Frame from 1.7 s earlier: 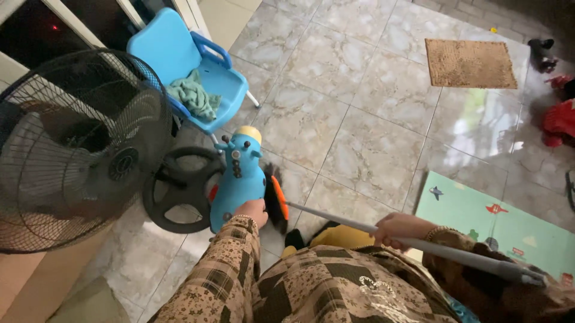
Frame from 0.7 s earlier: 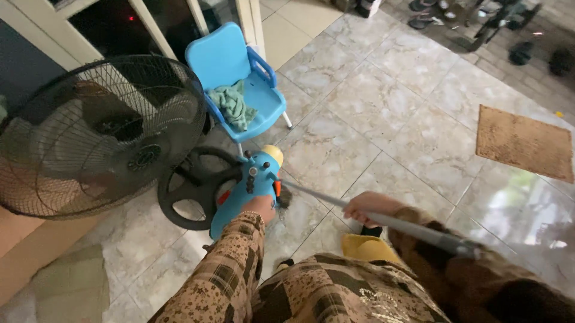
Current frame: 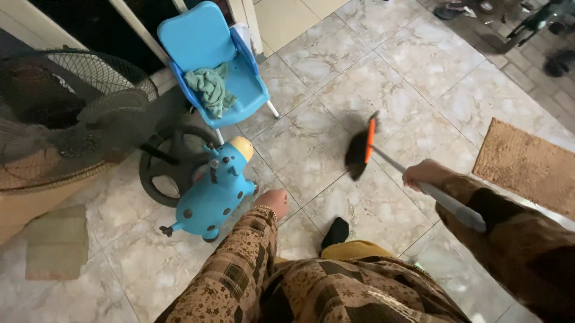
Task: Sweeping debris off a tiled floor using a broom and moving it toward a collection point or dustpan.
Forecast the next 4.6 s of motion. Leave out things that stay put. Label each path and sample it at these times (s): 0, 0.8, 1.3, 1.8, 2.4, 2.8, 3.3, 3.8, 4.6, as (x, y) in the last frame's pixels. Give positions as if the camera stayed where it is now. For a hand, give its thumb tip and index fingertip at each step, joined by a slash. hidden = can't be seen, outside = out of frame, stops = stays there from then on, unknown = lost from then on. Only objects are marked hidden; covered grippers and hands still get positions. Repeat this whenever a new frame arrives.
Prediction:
broom with orange head and grey handle: (400, 168) (311, 174) (415, 133) (370, 198) (440, 194) (407, 161) (349, 200) (406, 204) (456, 192)
left hand: (285, 204)/(282, 200) (281, 207)/(277, 201) (284, 196)/(281, 192) (299, 203)/(296, 199) (307, 190)/(301, 184) (363, 156)/(358, 166) (351, 180)/(350, 188) (401, 210)/(402, 211) (445, 194)/(444, 200)
right hand: (404, 180)/(412, 187) (316, 182)/(320, 185) (415, 140)/(420, 149) (377, 201)/(376, 208) (432, 196)/(435, 203) (403, 167)/(407, 175) (372, 194)/(379, 201) (445, 211)/(448, 227) (508, 200)/(511, 206)

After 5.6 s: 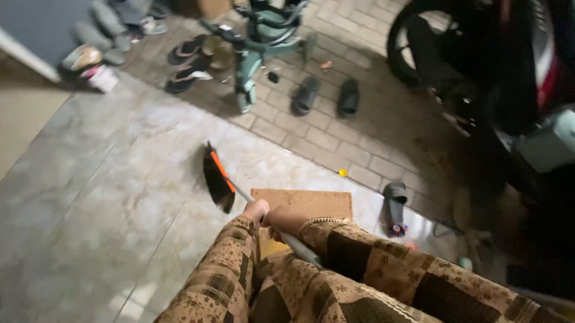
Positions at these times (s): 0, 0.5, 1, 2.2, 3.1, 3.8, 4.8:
broom with orange head and grey handle: (253, 205) (320, 181) (247, 207) (339, 161) (158, 211) (297, 187) (287, 216)
left hand: (271, 209)/(269, 210) (323, 187)/(323, 191) (260, 209)/(256, 206) (280, 197)/(282, 204) (191, 217)/(190, 221) (207, 203)/(206, 202) (252, 208)/(250, 205)
right hand: (263, 223)/(268, 230) (310, 195)/(307, 200) (257, 243)/(262, 245) (336, 169)/(342, 173) (179, 215)/(187, 218) (310, 206)/(308, 212) (302, 234)/(300, 240)

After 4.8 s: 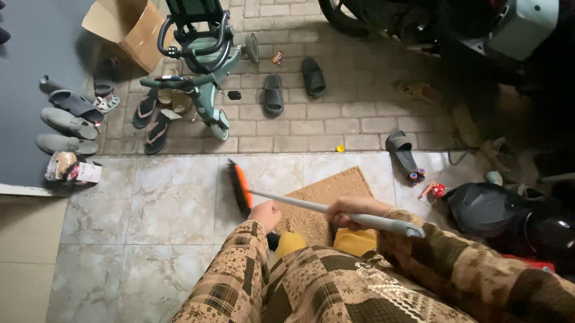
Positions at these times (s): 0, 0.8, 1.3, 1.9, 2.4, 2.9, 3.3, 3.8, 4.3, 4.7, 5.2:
broom with orange head and grey handle: (310, 205) (378, 145) (327, 174) outside outside outside outside outside outside outside hidden
left hand: (278, 213)/(275, 211) (357, 146)/(354, 147) (320, 188)/(294, 161) outside outside outside outside outside outside outside unknown
right hand: (330, 215)/(331, 220) (381, 158)/(384, 163) (348, 188)/(353, 188) outside outside outside outside outside outside unknown

